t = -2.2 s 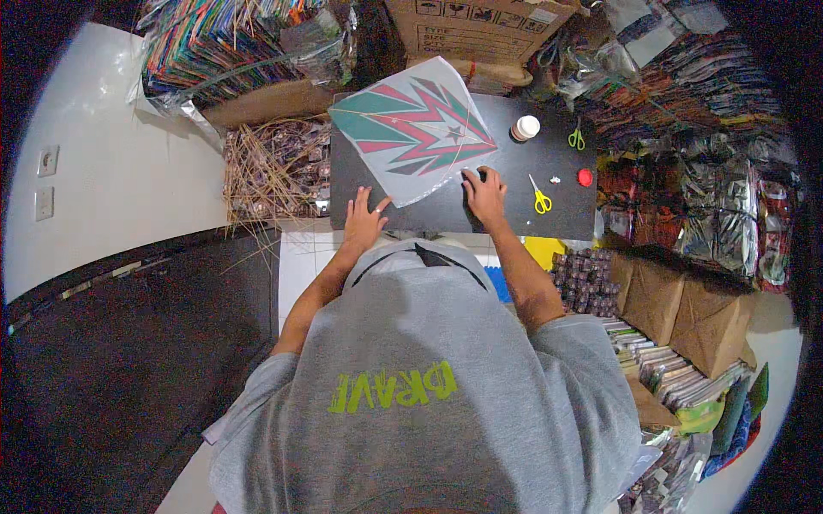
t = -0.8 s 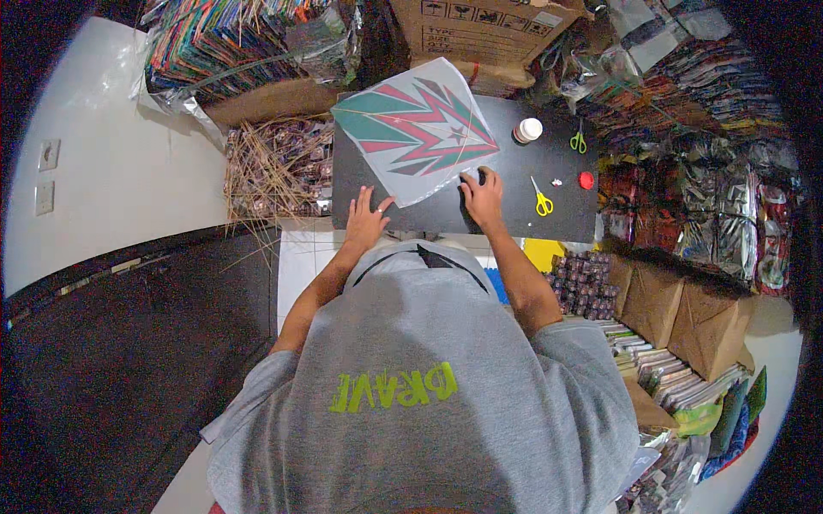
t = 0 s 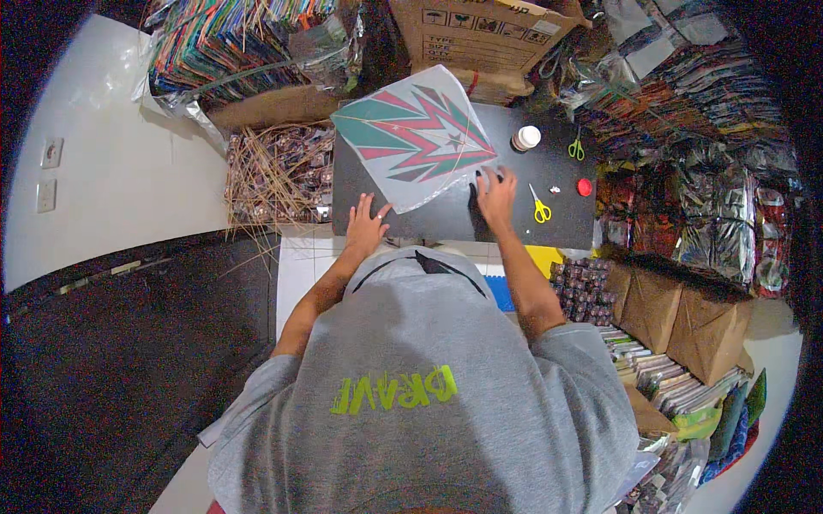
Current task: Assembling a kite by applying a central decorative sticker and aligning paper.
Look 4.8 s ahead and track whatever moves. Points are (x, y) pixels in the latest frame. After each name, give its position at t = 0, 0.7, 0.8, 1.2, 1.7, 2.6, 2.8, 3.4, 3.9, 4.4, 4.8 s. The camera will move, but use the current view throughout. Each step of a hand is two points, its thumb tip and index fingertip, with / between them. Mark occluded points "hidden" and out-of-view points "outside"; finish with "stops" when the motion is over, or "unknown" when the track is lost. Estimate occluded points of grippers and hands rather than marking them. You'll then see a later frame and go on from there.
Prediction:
right hand: (479, 180)/(486, 169) (527, 145)/(533, 139) (524, 143)/(534, 139) (527, 139)/(539, 137) (462, 200)/(464, 183) (467, 198)/(470, 181) (473, 195)/(476, 179) (480, 187)/(485, 173) stops

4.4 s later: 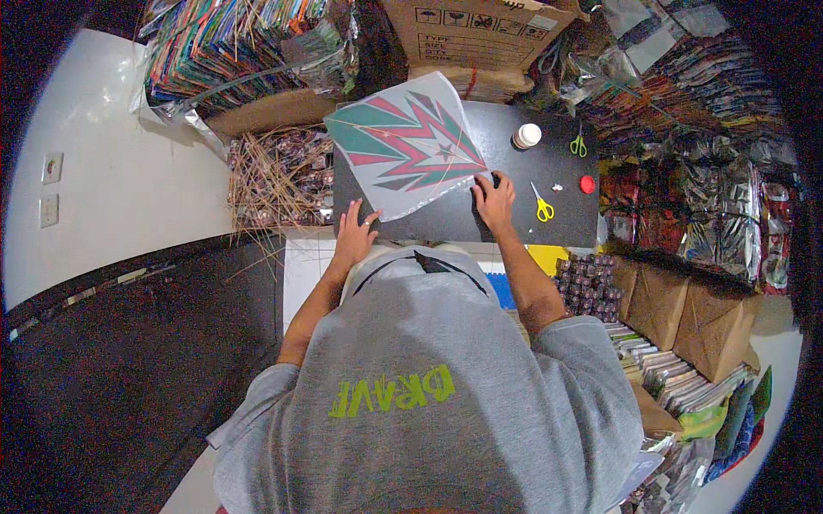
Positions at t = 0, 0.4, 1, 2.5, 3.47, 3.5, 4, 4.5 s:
right hand: (475, 187)/(477, 176) (474, 188)/(477, 178) (461, 197)/(462, 186) (526, 144)/(532, 136) (479, 190)/(486, 169) stops

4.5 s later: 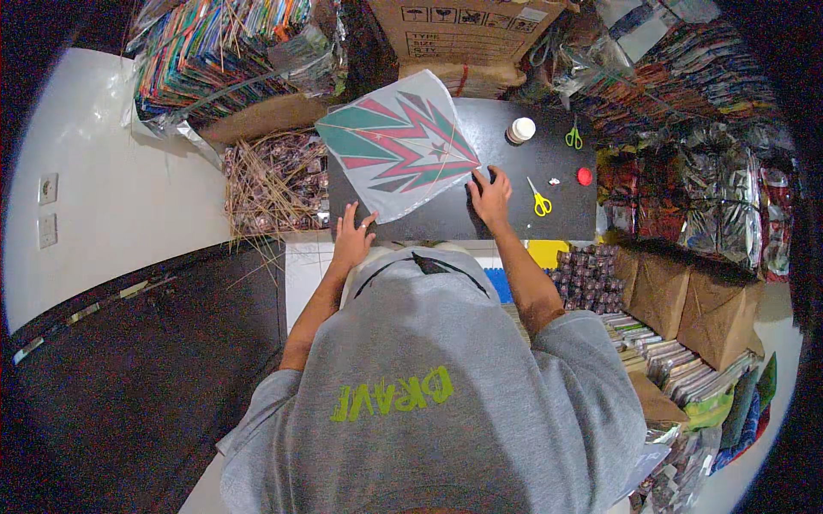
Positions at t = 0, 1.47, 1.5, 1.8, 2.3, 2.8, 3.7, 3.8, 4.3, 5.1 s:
right hand: (472, 184)/(476, 168) (466, 187)/(469, 176) (463, 189)/(466, 179) (519, 157)/(527, 144) (527, 153)/(525, 135) (539, 151)/(531, 139) (550, 162)/(549, 151) (544, 158)/(543, 147) (554, 159)/(537, 150) (566, 153)/(551, 149)

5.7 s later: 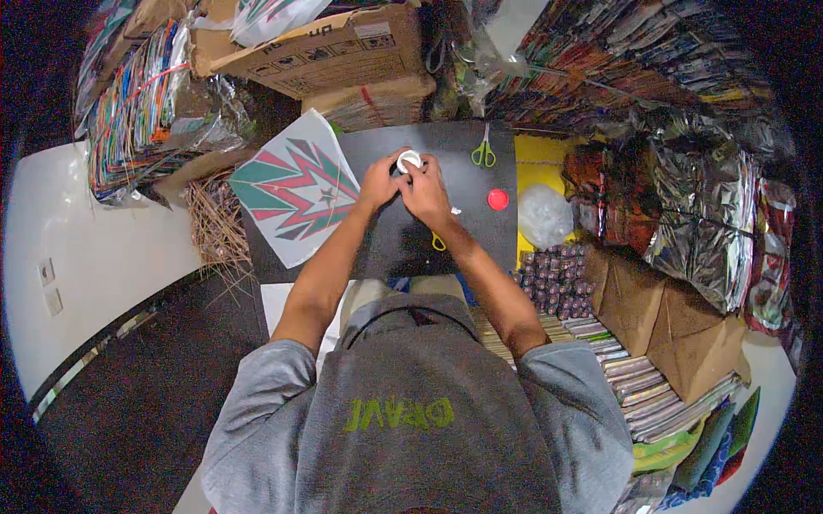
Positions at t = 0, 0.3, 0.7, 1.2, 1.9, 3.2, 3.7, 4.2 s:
left hand: (411, 176)/(408, 150) (410, 177)/(409, 150) (410, 176)/(409, 150) (370, 204)/(362, 180) (275, 240)/(269, 234) (264, 196)/(259, 196) (272, 209)/(269, 208) (276, 219)/(268, 217)
right hand: (401, 181)/(405, 162) (399, 182)/(404, 164) (398, 180)/(399, 166) (427, 178)/(418, 179) (353, 237)/(352, 238) (374, 258)/(373, 264) (382, 233)/(379, 232) (432, 211)/(430, 208)

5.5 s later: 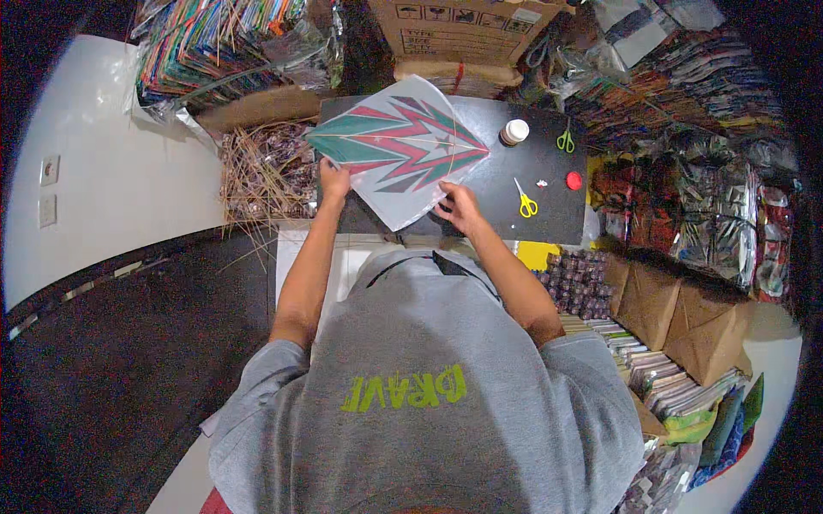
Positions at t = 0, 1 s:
left hand: (350, 164)/(335, 156) (403, 207)/(402, 206)

